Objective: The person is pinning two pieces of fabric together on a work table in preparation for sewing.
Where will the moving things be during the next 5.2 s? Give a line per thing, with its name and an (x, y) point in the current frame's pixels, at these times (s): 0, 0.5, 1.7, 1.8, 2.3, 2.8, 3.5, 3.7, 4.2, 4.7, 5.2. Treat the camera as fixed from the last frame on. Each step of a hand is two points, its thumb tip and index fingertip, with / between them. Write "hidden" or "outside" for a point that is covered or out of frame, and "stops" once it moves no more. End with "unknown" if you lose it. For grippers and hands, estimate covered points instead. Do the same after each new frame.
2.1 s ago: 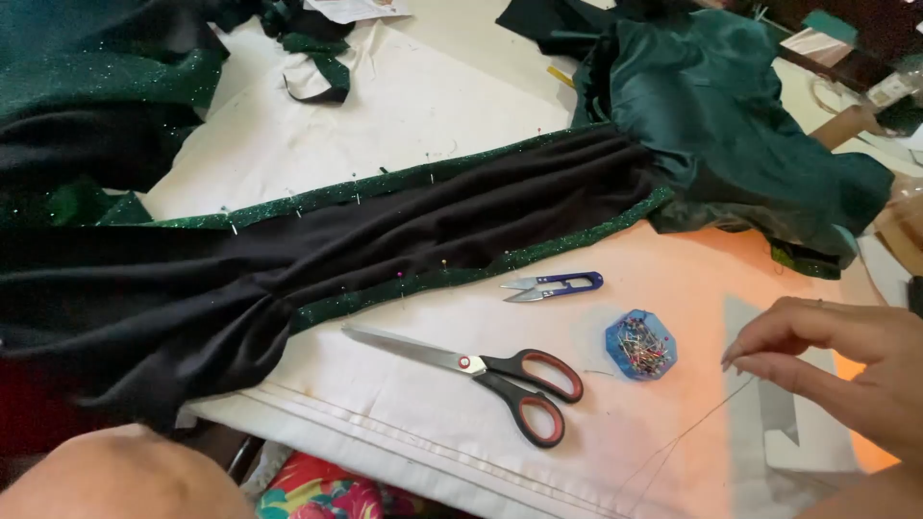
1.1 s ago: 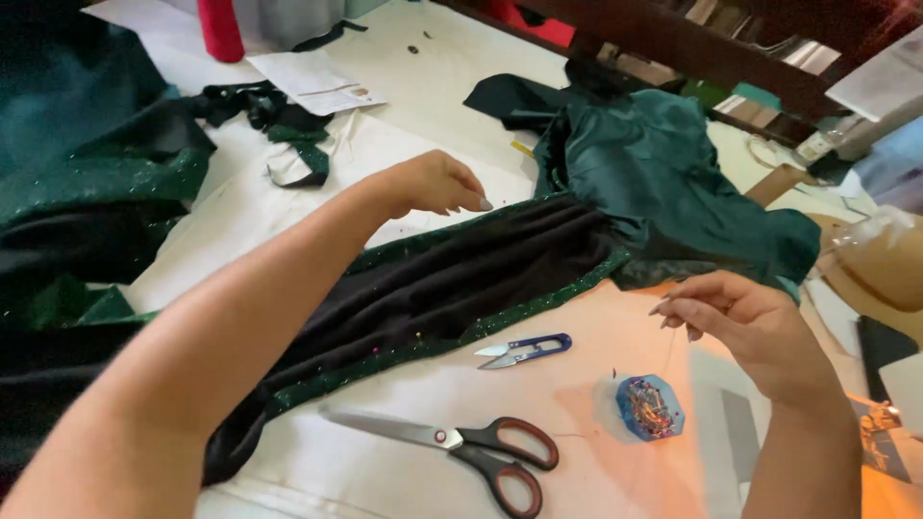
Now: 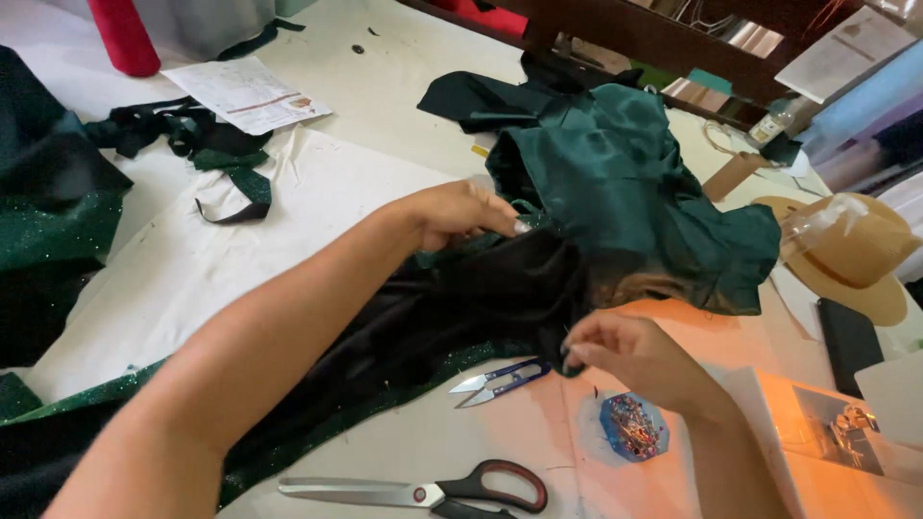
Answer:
green satin and glitter dress with black lining: (512, 281) (484, 323) (468, 330) (468, 329) (462, 328) (459, 326) (461, 331) (459, 332) (456, 335) (473, 343) (465, 358)
blue thread snips: (502, 381) hidden (510, 419) (520, 429) (677, 494) (679, 507) stops
sewing needle with thread: hidden hidden hidden hidden hidden hidden (543, 285) (540, 281) (548, 266) (573, 284) (556, 311)
left hand: (519, 230)/(518, 226) (485, 278)/(496, 274) (395, 309)/(432, 287) (395, 309)/(434, 291) (466, 250)/(435, 286) (487, 254)/(423, 276) (474, 297)/(480, 297) (473, 301)/(485, 296) (479, 301)/(493, 296) (492, 311)/(496, 308) (477, 329)/(482, 327)
right hand: (574, 348)/(564, 346) (533, 462)/(521, 464) (516, 422)/(517, 425) (526, 440)/(532, 439) (686, 512)/(680, 513) (744, 446)/(712, 432) (505, 324)/(515, 311) (500, 319)/(515, 306) (494, 308)/(520, 287) (526, 326)/(544, 305) (517, 340)/(518, 330)

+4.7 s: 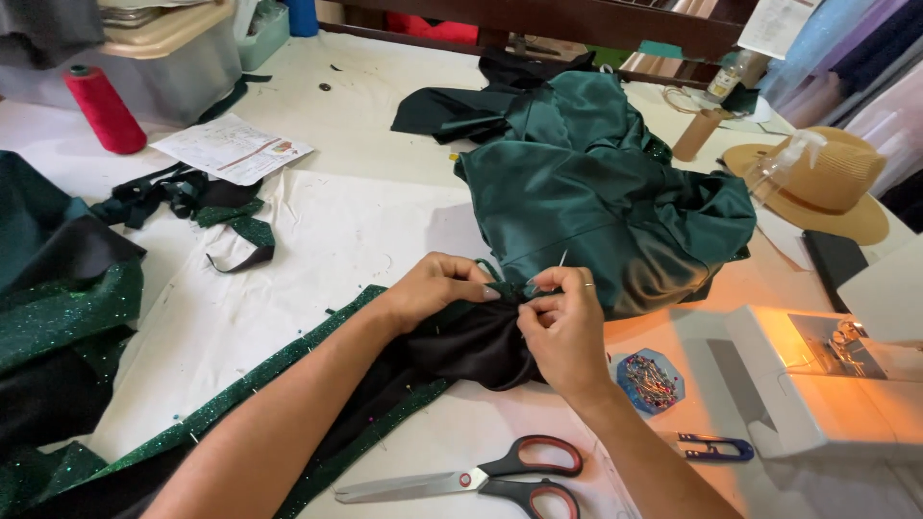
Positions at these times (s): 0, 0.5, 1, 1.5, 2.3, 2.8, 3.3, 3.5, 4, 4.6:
green satin and glitter dress with black lining: (483, 332) (478, 347) (470, 355) (465, 357) (462, 361) stops
sewing needle with thread: (562, 259) (552, 286) (536, 304) (536, 358) (539, 346) (505, 347) stops
left hand: (494, 299)/(498, 296) (484, 318)/(488, 315) (482, 325)/(485, 324) (484, 329)/(487, 325) (483, 334)/(484, 334) stops
right hand: (528, 307)/(541, 284) (522, 320)/(521, 310) (499, 338)/(512, 335) (513, 368)/(540, 364) (530, 363)/(541, 336) (500, 367)/(494, 372) stops

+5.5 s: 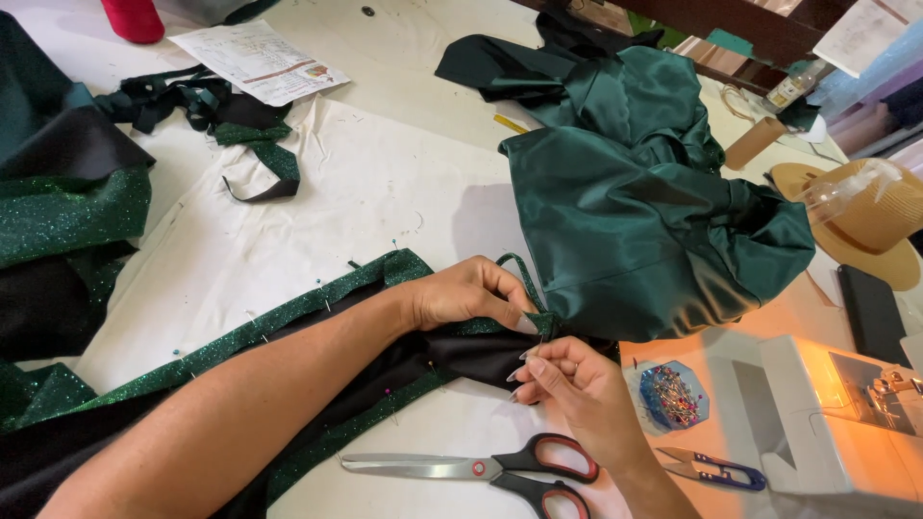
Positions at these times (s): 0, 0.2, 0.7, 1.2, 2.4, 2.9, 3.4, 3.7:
green satin and glitter dress with black lining: (490, 349) (491, 349) (492, 350) (498, 354) (533, 358) stops
sewing needle with thread: (542, 337) (539, 338) (546, 330) (546, 316) (678, 264) hidden hidden hidden
left hand: (527, 328)/(528, 326) (526, 327)/(527, 325) (522, 327)/(527, 322) (525, 332)/(533, 327) (547, 326)/(546, 325) (545, 328)/(544, 325) (548, 328)/(547, 324) (550, 332)/(542, 332)
right hand: (534, 359)/(528, 361) (527, 364)/(525, 358) (528, 366)/(543, 351) (549, 321)/(551, 312) (706, 267)/(707, 245) unknown

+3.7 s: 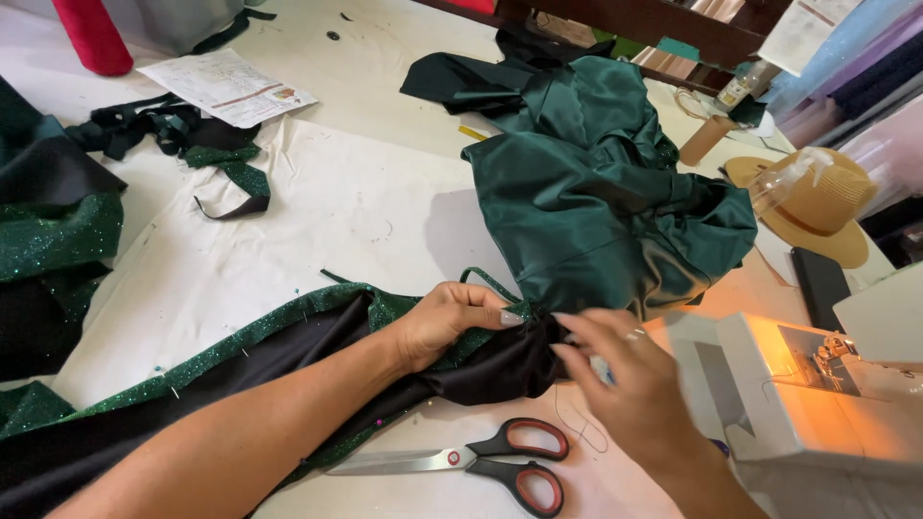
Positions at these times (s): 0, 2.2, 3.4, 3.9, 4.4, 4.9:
right hand: (565, 349)/(565, 322) (844, 443)/(814, 425) (564, 306)/(546, 313) (565, 306)/(546, 314) (561, 314)/(547, 315) (549, 316)/(539, 317)

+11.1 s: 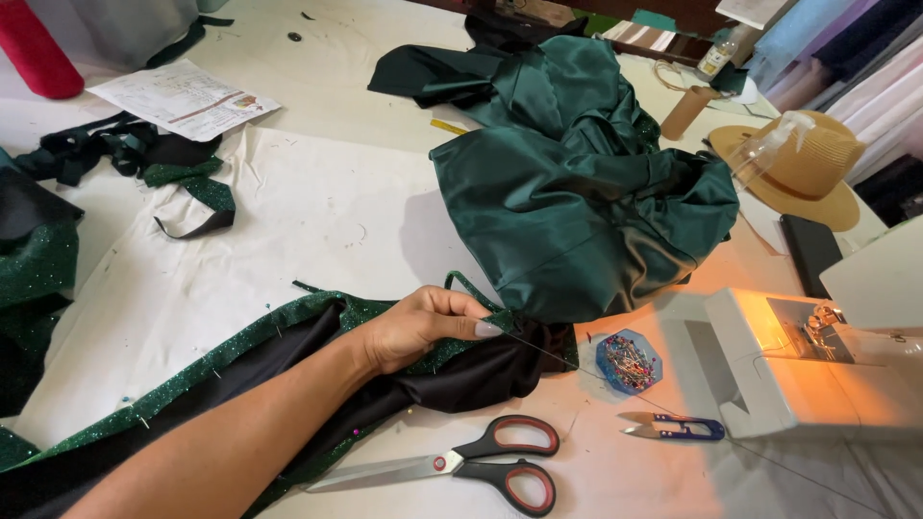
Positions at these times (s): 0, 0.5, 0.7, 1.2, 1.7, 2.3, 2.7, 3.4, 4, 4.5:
green satin and glitter dress with black lining: (479, 358) (479, 357) (481, 353) (482, 369) (479, 380) (479, 385) stops
sewing needle with thread: hidden hidden hidden (587, 330) (511, 347) (513, 357) (512, 359) (505, 365) stops
left hand: (490, 331)/(498, 330) (489, 331)/(498, 329) (491, 328)/(499, 326) (500, 350)/(504, 351) (479, 370)/(499, 360) (478, 374)/(499, 362) (477, 376)/(500, 363) (480, 377)/(497, 368) stops

